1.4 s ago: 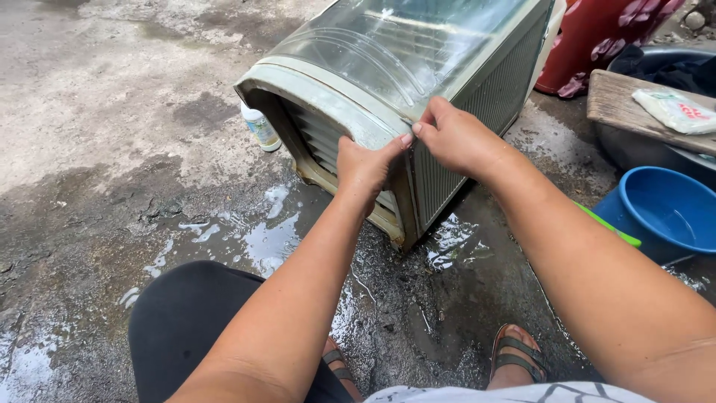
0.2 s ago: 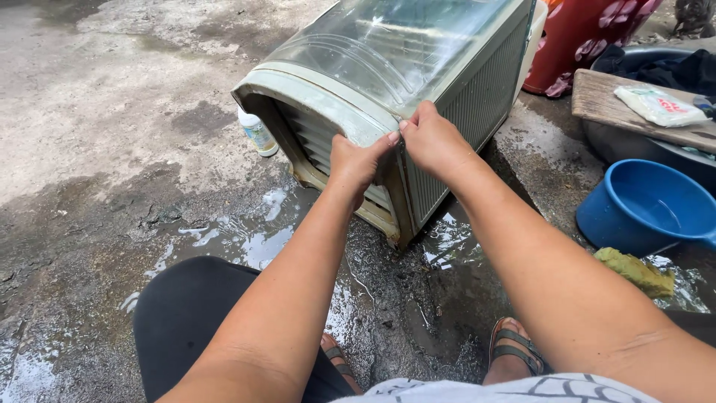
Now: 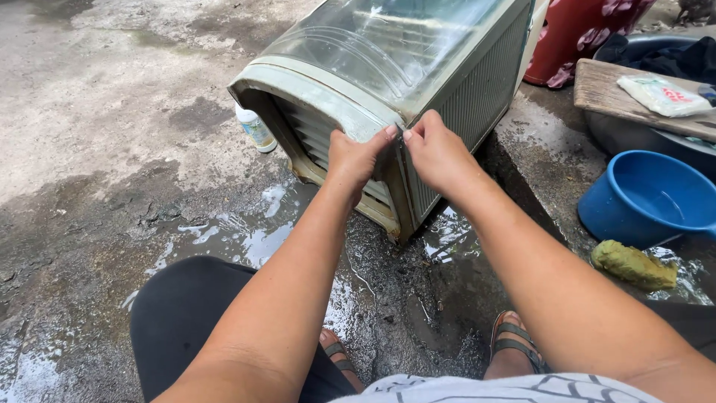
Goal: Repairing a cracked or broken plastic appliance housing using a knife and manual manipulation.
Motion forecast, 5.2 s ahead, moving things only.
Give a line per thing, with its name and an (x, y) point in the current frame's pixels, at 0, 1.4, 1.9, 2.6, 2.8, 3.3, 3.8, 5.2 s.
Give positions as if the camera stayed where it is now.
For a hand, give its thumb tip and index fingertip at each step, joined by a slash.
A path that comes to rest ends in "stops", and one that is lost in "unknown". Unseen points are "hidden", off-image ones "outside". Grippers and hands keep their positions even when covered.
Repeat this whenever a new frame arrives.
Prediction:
green-handled knife: hidden (430, 248) (424, 241) (416, 246) (417, 246) (418, 249) (432, 241) (475, 160)
grey-green plastic housing with clear cover: (392, 90) (405, 97) (403, 94) (403, 99) (405, 98) (404, 99) (409, 100) (402, 96)
left hand: (393, 131)/(368, 134) (400, 126)/(376, 126) (399, 125)/(381, 130) (397, 128)/(377, 132) (397, 126)/(370, 131) (399, 125)/(373, 127) (399, 128)/(367, 131) (376, 113)/(358, 111)
right hand: (408, 133)/(420, 137) (407, 138)/(413, 144) (408, 133)/(411, 141) (409, 141)/(412, 146) (410, 144)/(413, 149) (409, 145)/(412, 152) (419, 140)/(421, 145) (416, 118)/(412, 112)

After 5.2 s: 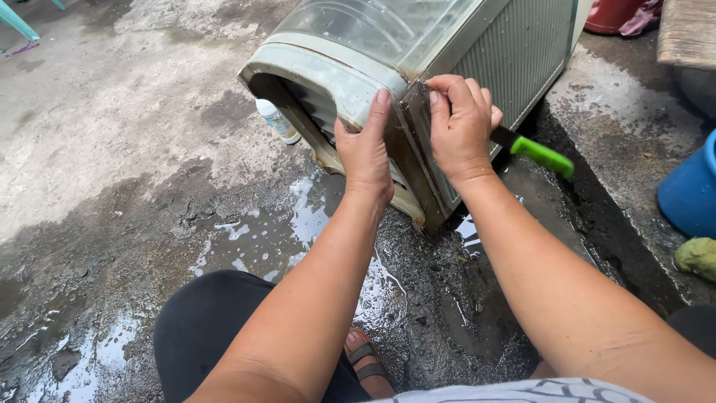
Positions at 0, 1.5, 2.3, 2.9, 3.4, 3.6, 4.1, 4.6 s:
green-handled knife: (509, 140) (514, 140) (509, 136) (498, 146) (499, 150) (495, 162) (557, 201) (584, 200)
grey-green plastic housing with clear cover: (414, 69) (419, 82) (418, 86) (419, 86) (416, 86) (416, 85) (415, 79) (410, 78)
left hand: (382, 94)/(366, 92) (389, 96)/(366, 95) (389, 97)/(366, 94) (389, 97)/(365, 97) (390, 98)/(368, 97) (389, 101)/(371, 99) (397, 92)/(302, 92) (392, 99)/(300, 97)
right hand: (434, 95)/(429, 88) (435, 95)/(433, 92) (428, 101)/(428, 98) (416, 112)/(417, 110) (432, 95)/(436, 95) (426, 105)/(432, 103) (425, 107)/(427, 104) (419, 108)/(423, 116)

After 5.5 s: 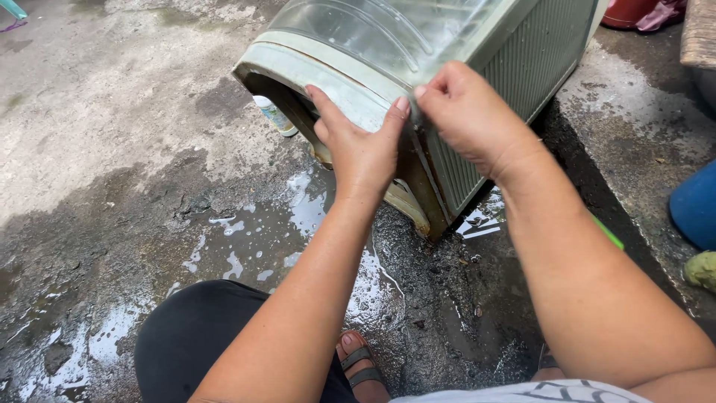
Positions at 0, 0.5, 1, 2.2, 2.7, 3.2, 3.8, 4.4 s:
green-handled knife: (604, 231) (599, 178) hidden (613, 252) (648, 147) (650, 107) (638, 92) (611, 109)
grey-green plastic housing with clear cover: (416, 69) (416, 74) (417, 74) (415, 72) (422, 42) (423, 44) (426, 36) (421, 42)
left hand: (406, 105)/(303, 92) (393, 101)/(328, 104) (393, 97)/(373, 108) (394, 98)/(373, 111) (395, 91)/(373, 107) (398, 94)/(374, 111) (401, 93)/(373, 111) (403, 99)/(374, 116)
right hand: (419, 91)/(433, 101) (438, 109)/(450, 111) (432, 116)/(440, 123) (437, 111)/(438, 113) (436, 90)/(441, 96) (444, 103)/(436, 98) (442, 91)/(435, 86) (421, 87)/(423, 83)

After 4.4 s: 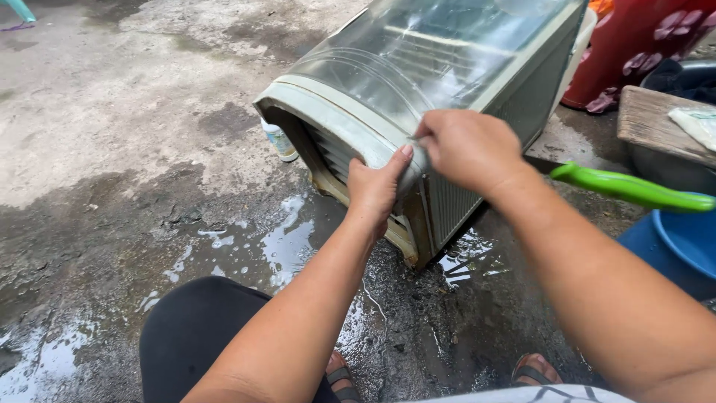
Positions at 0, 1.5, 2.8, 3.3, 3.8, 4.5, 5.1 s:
green-handled knife: (565, 172) hidden (506, 216) (481, 212) (481, 250) (471, 269) (495, 234)
grey-green plastic housing with clear cover: (420, 106) (422, 113) (414, 112) (430, 111) (431, 121) (431, 121) (421, 130)
left hand: (407, 148)/(377, 159) (404, 145)/(362, 149) (383, 118)/(309, 121) (449, 144)/(438, 93) (432, 226)/(452, 194) (418, 208)/(386, 189) (429, 182)/(397, 163)
right hand: (424, 140)/(425, 137) (439, 135)/(440, 131) (520, 102)/(492, 114) (504, 127)/(498, 131) (505, 172)/(499, 174) (454, 187)/(448, 193) (433, 181)/(435, 170)

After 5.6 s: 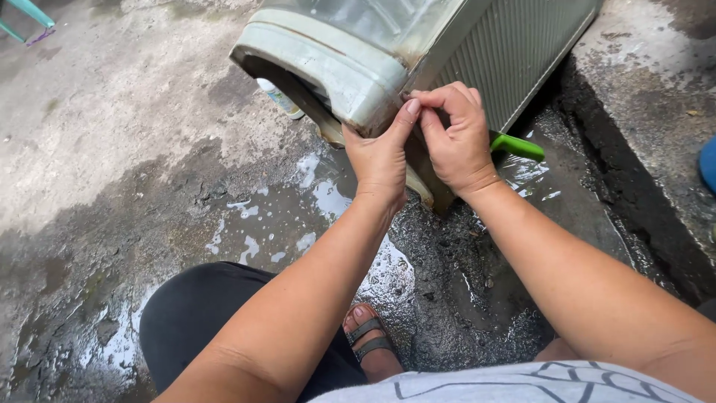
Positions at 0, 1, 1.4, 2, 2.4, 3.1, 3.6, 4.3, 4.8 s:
green-handled knife: (500, 142) (496, 126) (501, 129) (502, 115) (506, 128) (515, 64) (532, 4) (525, 3) (516, 50)
grey-green plastic housing with clear cover: (409, 62) (403, 68) (403, 68) (408, 62) (412, 65) (412, 50) (413, 45) (419, 42) (423, 37)
left hand: (412, 101)/(381, 88) (407, 89)/(372, 81) (410, 88)/(368, 82) (410, 90)/(373, 84) (402, 82)/(370, 78) (392, 88)/(308, 88) (397, 85)/(310, 78) (407, 79)/(315, 74) (388, 86)/(312, 70)
right hand: (417, 108)/(413, 103) (413, 93)/(409, 87) (419, 87)/(419, 81) (418, 90)/(416, 86) (409, 91)/(418, 83) (431, 74)/(423, 62) (436, 59)/(421, 66) (431, 74)/(412, 74) (424, 74)/(414, 70)

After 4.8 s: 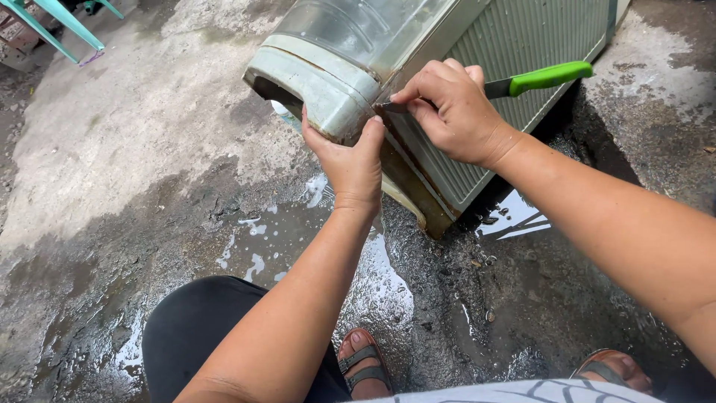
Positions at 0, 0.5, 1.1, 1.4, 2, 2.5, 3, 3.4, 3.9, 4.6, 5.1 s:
green-handled knife: (500, 87) (485, 105) (492, 98) (486, 110) (489, 132) (493, 135) (495, 149) (497, 177) (483, 161) (486, 164) (494, 131)
grey-green plastic housing with clear cover: (420, 69) (411, 78) (408, 82) (408, 82) (408, 87) (402, 87) (402, 86) (402, 87) (402, 87) (401, 88) (408, 85)
left hand: (376, 119)/(307, 102) (388, 103)/(306, 102) (385, 109)/(308, 103) (382, 115)/(310, 102) (388, 100)/(308, 102) (377, 106)/(319, 108) (401, 106)/(330, 125) (408, 107)/(333, 126) (407, 105)/(339, 122) (405, 106)/(344, 121) (391, 114)/(353, 121)
right hand: (412, 107)/(401, 105) (404, 111)/(397, 107) (407, 113)/(395, 112) (412, 104)/(409, 105) (407, 110)/(404, 111) (410, 112)/(404, 107) (411, 109)/(406, 97) (410, 107)/(404, 104) (411, 109)/(404, 100) (410, 108)/(406, 101) (411, 128)/(402, 124)

